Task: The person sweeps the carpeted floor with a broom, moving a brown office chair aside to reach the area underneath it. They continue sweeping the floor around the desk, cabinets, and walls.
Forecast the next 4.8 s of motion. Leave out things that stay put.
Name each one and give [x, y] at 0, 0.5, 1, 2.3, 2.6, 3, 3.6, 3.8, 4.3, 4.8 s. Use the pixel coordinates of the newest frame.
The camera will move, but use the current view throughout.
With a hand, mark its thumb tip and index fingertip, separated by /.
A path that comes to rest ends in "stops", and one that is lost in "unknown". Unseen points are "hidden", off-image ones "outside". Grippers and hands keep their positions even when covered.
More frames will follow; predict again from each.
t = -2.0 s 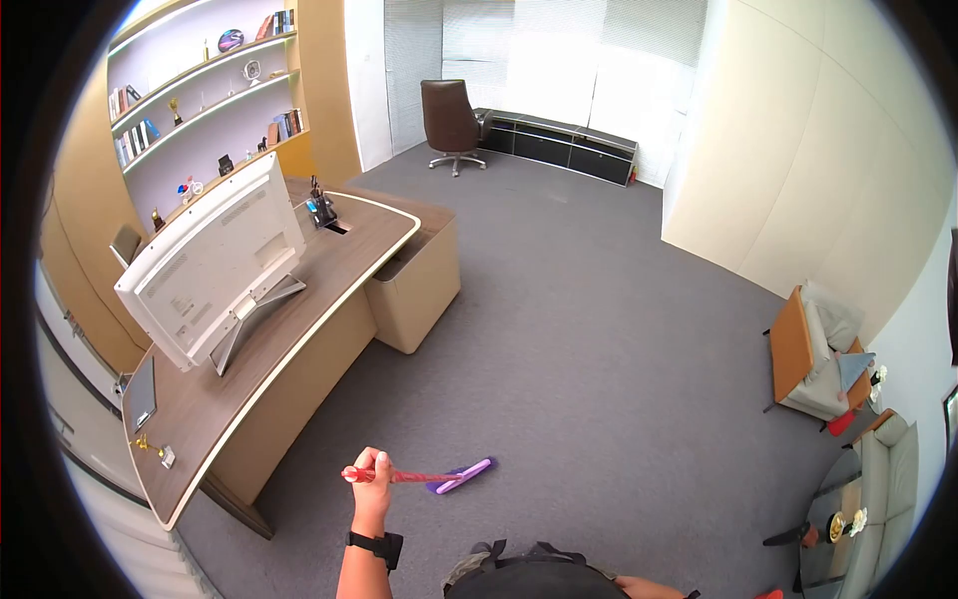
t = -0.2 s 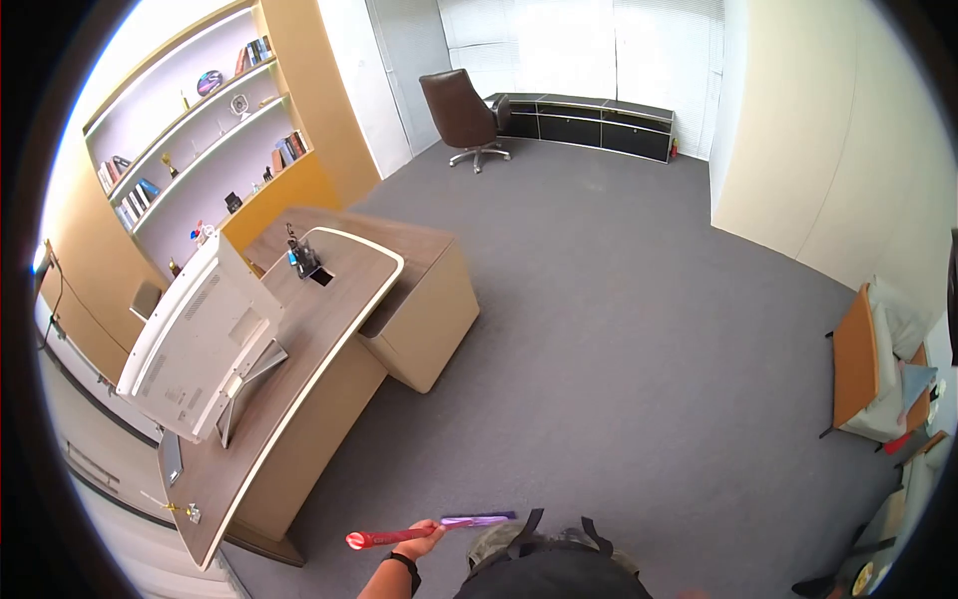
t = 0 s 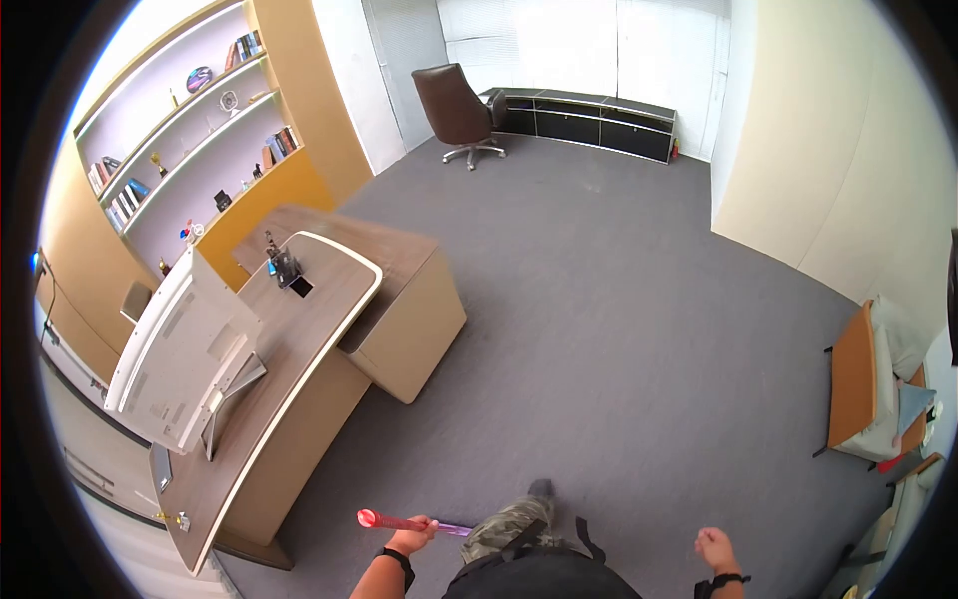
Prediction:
broom with red handle and purple head: [419, 526] [470, 355] [536, 234] [472, 148] [461, 132] [443, 104] [401, 114] [390, 118] [366, 131] [339, 150]
left hand: [438, 524]/[433, 532] [488, 356]/[481, 370] [548, 223]/[549, 235] [476, 145]/[477, 150] [464, 128]/[465, 133] [451, 127]/[449, 128] [410, 132]/[408, 133] [398, 137]/[394, 140] [371, 143]/[368, 145] [346, 161]/[343, 162]
right hand: [697, 537]/[695, 539] [689, 461]/[688, 463] [699, 348]/[700, 354] [576, 173]/[578, 175] [526, 133]/[525, 136] [453, 76]/[441, 77] [413, 85]/[412, 88] [404, 86]/[404, 92] [385, 106]/[382, 110] [355, 125]/[352, 128]

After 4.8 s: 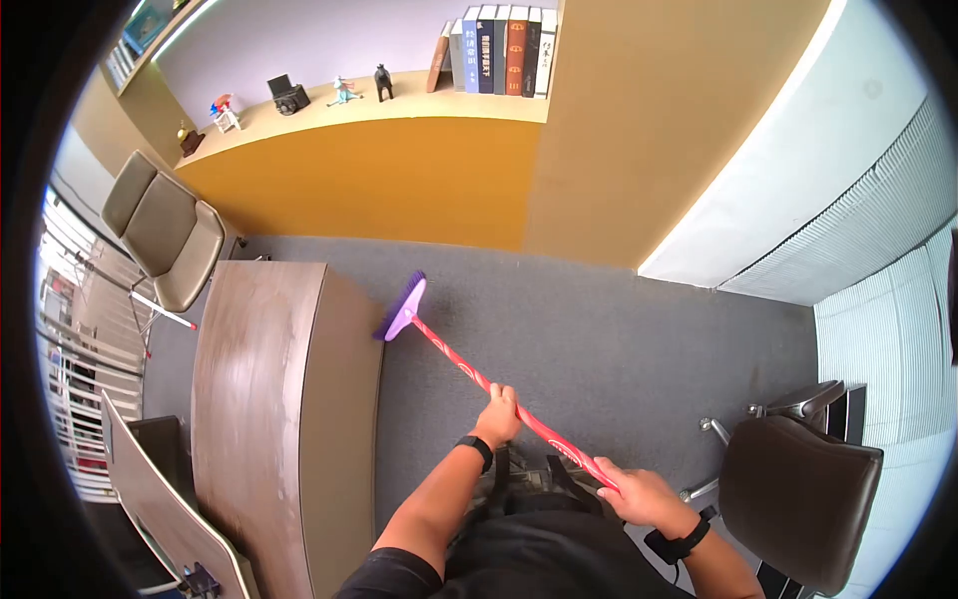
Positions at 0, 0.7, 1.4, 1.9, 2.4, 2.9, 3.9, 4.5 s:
broom with red handle and purple head: [512, 407] [490, 268] [513, 250] [558, 259] [605, 266] [600, 279] [622, 295] [638, 307]
left hand: [514, 411]/[512, 395] [484, 282]/[482, 281] [514, 275]/[512, 283] [554, 291]/[560, 288] [608, 303]/[599, 294] [596, 317]/[584, 311] [604, 329]/[597, 320] [615, 340]/[609, 329]
right hand: [601, 493]/[598, 460] [562, 282]/[553, 264] [594, 259]/[588, 247] [660, 283]/[653, 276] [688, 288]/[684, 280] [678, 299]/[675, 287] [708, 353]/[707, 339] [715, 375]/[714, 360]

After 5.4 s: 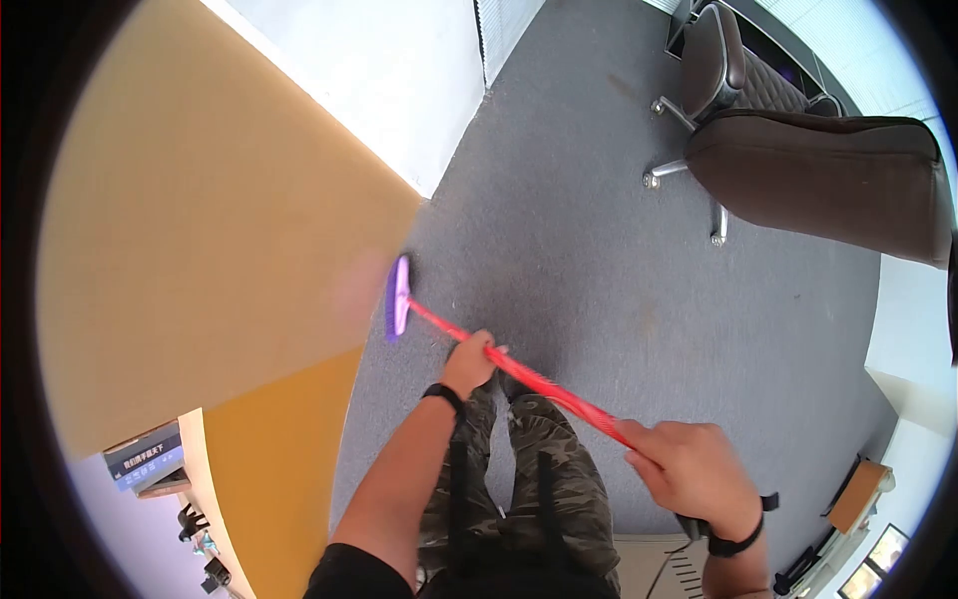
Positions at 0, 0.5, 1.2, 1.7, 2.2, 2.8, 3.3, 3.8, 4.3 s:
broom with red handle and purple head: [494, 355] [489, 325] [531, 328] [536, 290] [540, 277] [551, 278] [554, 269] [556, 272] [527, 300]
left hand: [506, 349]/[488, 350] [510, 338]/[491, 336] [535, 348]/[516, 342] [527, 306]/[508, 299] [528, 295]/[508, 290] [532, 300]/[514, 294] [538, 288]/[523, 283] [539, 290]/[521, 287] [517, 320]/[500, 317]
right hand: [636, 460]/[623, 433] [644, 430]/[634, 396] [689, 471]/[683, 435] [671, 416]/[673, 382] [681, 400]/[681, 367] [699, 415]/[699, 374] [703, 400]/[702, 364] [695, 400]/[692, 364] [682, 412]/[677, 375]

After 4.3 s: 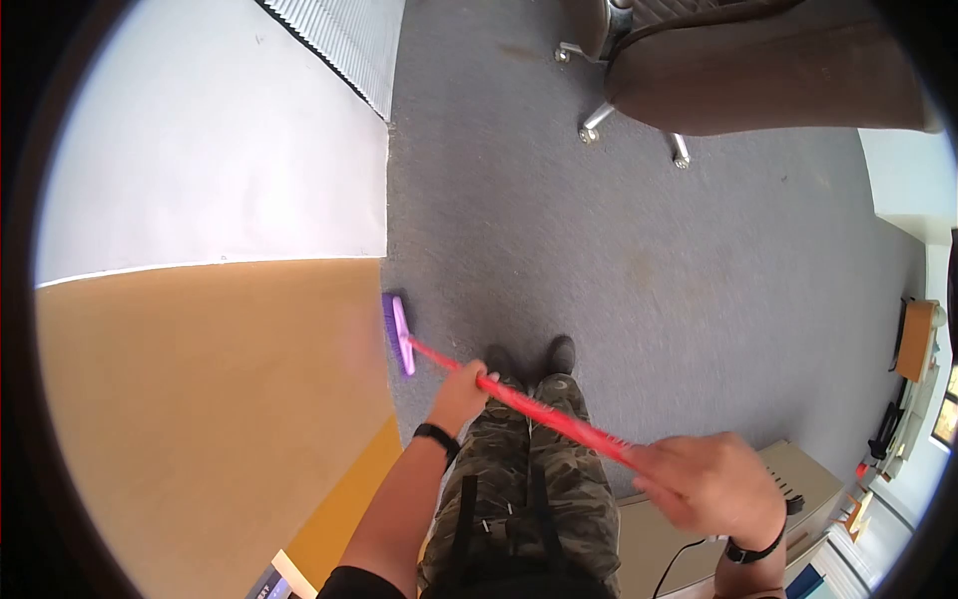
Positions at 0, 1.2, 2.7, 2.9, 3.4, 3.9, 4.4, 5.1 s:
broom with red handle and purple head: [485, 382] [456, 356] [555, 403] [605, 399] [550, 415] [624, 443] [670, 470] [720, 393]
left hand: [498, 374]/[482, 376] [482, 350]/[464, 353] [566, 400]/[548, 403] [615, 399]/[595, 396] [548, 411]/[533, 411] [613, 445]/[597, 436] [660, 454]/[644, 446] [699, 396]/[685, 386]
right hand: [655, 484]/[639, 456] [641, 457]/[630, 428] [691, 524]/[700, 509] [790, 563]/[790, 533] [684, 494]/[684, 475] [792, 504]/[785, 496] [793, 575]/[796, 553] [859, 501]/[852, 488]

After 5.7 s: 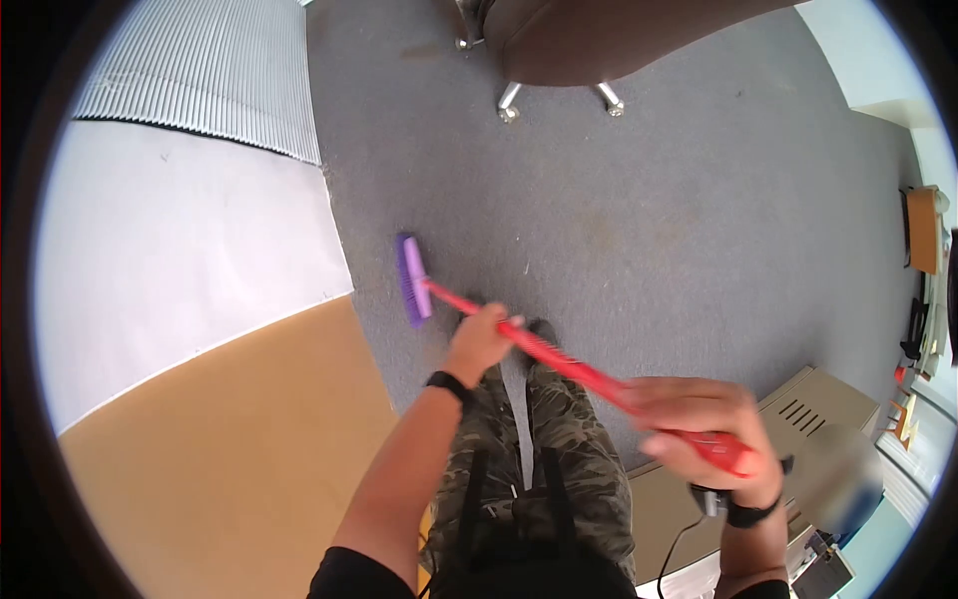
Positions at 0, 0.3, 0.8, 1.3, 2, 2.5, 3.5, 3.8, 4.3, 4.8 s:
broom with red handle and purple head: [504, 328] [570, 330] [464, 316] [396, 306] [377, 253] [446, 291] [447, 290] [610, 278] [481, 311] [551, 323]
left hand: [519, 322]/[500, 326] [583, 345]/[567, 330] [490, 323]/[473, 318] [430, 309]/[414, 310] [421, 265]/[404, 270] [483, 314]/[460, 305] [463, 303]/[443, 301] [618, 303]/[601, 289] [495, 320]/[474, 319] [555, 340]/[535, 325]
right hand: [648, 452]/[648, 428] [822, 515]/[801, 480] [592, 419]/[594, 387] [497, 375]/[490, 351] [416, 326]/[423, 305] [662, 506]/[660, 451] [561, 408]/[562, 379] [784, 525]/[791, 481] [613, 449]/[615, 416] [750, 559]/[752, 518]

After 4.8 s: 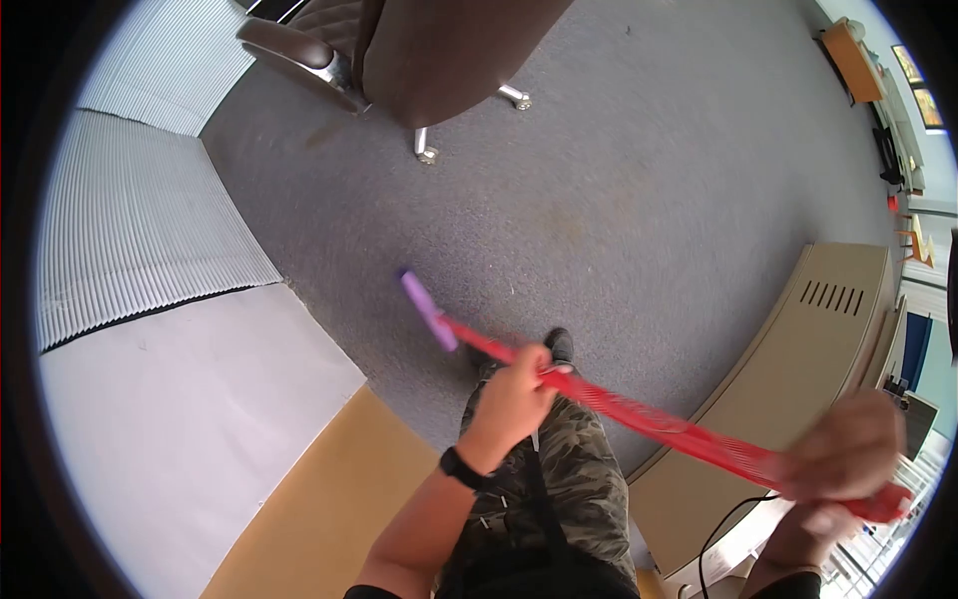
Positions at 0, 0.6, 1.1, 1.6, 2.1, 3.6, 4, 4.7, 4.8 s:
broom with red handle and purple head: [548, 376] [633, 326] [492, 409] [718, 313] [581, 439] [748, 403] [772, 324] [750, 351] [786, 325]
left hand: [562, 369]/[538, 364] [643, 324]/[622, 318] [491, 400]/[473, 400] [699, 312]/[680, 310] [575, 426]/[554, 427] [705, 405]/[690, 401] [737, 323]/[713, 323] [703, 362]/[687, 359] [741, 332]/[724, 328]
right hand: [784, 519]/[775, 486] [834, 485]/[832, 447] [647, 464]/[635, 447] [883, 409]/[877, 384] [730, 473]/[721, 457] [865, 445]/[861, 435] [877, 384]/[872, 372] [858, 375]/[852, 370] [886, 367]/[879, 363]

